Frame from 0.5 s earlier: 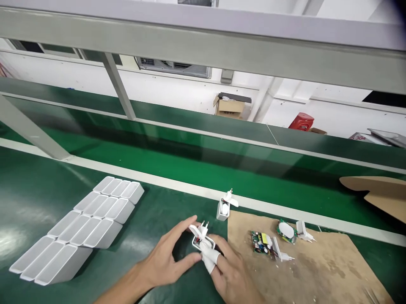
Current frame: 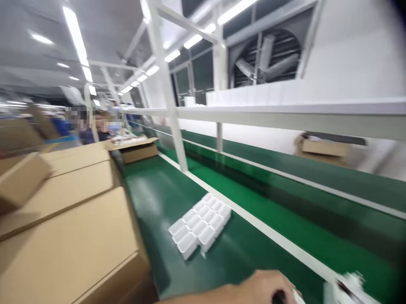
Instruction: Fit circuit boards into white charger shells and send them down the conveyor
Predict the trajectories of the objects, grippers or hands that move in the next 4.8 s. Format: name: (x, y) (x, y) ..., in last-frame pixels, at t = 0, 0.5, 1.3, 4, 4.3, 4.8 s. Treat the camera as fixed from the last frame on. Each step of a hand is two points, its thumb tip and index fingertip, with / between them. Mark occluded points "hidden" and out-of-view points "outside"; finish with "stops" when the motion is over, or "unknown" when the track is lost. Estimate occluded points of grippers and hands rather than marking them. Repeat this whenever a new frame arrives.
white charger with loose plug cap: (297, 297) outside (300, 295) (322, 278) stops
white charger shell: (207, 238) (207, 238) (207, 238) (277, 282) (283, 285) (284, 290)
left hand: outside outside/(292, 268) outside/(299, 261) outside/(293, 270) outside/(292, 261) outside/(294, 263)
right hand: (249, 277)/(250, 260) outside/(290, 296) outside/(307, 291) unknown

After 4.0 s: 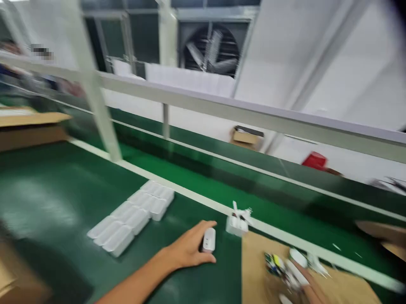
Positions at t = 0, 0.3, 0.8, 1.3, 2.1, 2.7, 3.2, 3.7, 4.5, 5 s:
circuit board with white plug cap: (275, 264) (283, 263) (237, 249) (232, 244) (230, 247) (234, 249) (228, 247) (222, 245) stops
white charger shell: (209, 240) (213, 240) (212, 243) (216, 244) (216, 246) (220, 250) (212, 248) (219, 250) (220, 248) (217, 244)
left hand: (218, 268)/(219, 227) (217, 254)/(219, 221) (214, 258)/(219, 222) (216, 253)/(220, 221) (217, 253)/(222, 223) (220, 257)/(225, 225) (217, 267)/(221, 227) (221, 264)/(212, 216) (214, 240)/(218, 221) (217, 236)/(217, 218)

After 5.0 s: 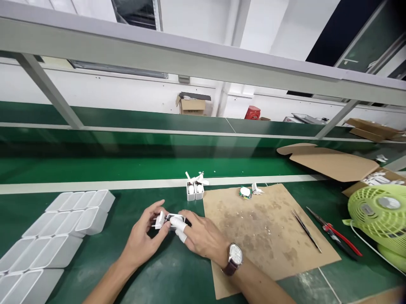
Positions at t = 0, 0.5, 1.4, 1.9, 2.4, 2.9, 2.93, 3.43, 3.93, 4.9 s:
circuit board with white plug cap: (175, 221) (174, 223) (172, 226) (173, 225) (172, 224) (171, 219) (171, 219) (170, 214) (169, 210) (181, 193)
white charger shell: (174, 223) (174, 229) (173, 228) (173, 228) (172, 227) (171, 232) (171, 232) (173, 232) (169, 211) (181, 196)
white charger shell: (91, 221) (91, 221) (91, 221) (91, 221) (91, 221) (91, 221) (91, 221) (91, 221) (91, 221) (103, 232)
left hand: (168, 219)/(164, 201) (178, 240)/(160, 212) (175, 247)/(157, 202) (169, 245)/(153, 201) (177, 251)/(151, 202) (179, 241)/(156, 212) (179, 241)/(156, 212) (181, 241)/(160, 212) (169, 219)/(158, 195) (109, 227)/(105, 234)

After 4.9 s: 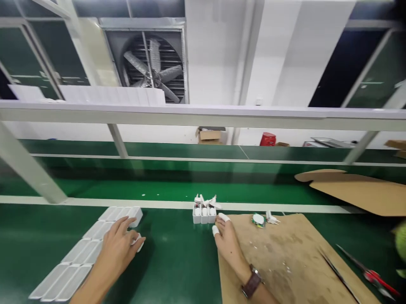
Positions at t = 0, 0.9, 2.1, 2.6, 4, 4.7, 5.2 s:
circuit board with white plug cap: (259, 220) (219, 245) (198, 245) (194, 235) stops
white charger shell: (136, 241) (185, 238) (180, 234) (182, 234) (185, 235) (187, 240) (190, 236)
left hand: (141, 235)/(138, 241) (186, 250)/(187, 222) (184, 247)/(181, 217) (184, 243)/(182, 218) (187, 244)/(186, 220) (189, 250)/(188, 221) (188, 248)/(184, 219)
right hand: (216, 227)/(218, 214) (218, 227)/(215, 228) (207, 257)/(195, 237) (201, 246)/(195, 226) (203, 246)/(197, 220) (198, 250)/(194, 226) (202, 247)/(189, 236)

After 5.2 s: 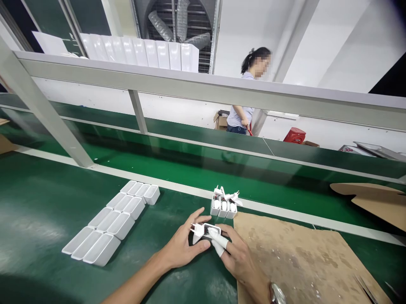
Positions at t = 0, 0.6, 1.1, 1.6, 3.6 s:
circuit board with white plug cap: (213, 231) (212, 231) (212, 235) (211, 234) (221, 262)
white charger shell: (212, 232) (211, 232) (211, 237) (210, 235) (217, 264)
red-handled pliers: (397, 293) hidden hidden hidden (390, 303)
left hand: (208, 243)/(204, 209) (203, 236)/(203, 230) (202, 234)/(202, 225) (197, 227)/(195, 229) (213, 269)/(227, 251)
right hand: (221, 243)/(210, 230) (217, 245)/(207, 232) (219, 244)/(214, 227) (219, 245)/(215, 226) (363, 291)/(350, 283)

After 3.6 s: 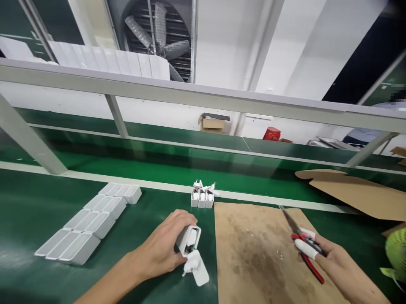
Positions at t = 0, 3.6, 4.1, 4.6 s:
circuit board with white plug cap: (192, 238) hidden hidden (205, 223)
white charger shell: (188, 240) hidden hidden (190, 226)
red-handled pliers: (301, 239) (328, 267) (356, 254) (366, 263)
right hand: (299, 243)/(296, 241) (335, 287)/(314, 273) (351, 256)/(347, 245) (263, 232)/(264, 211)

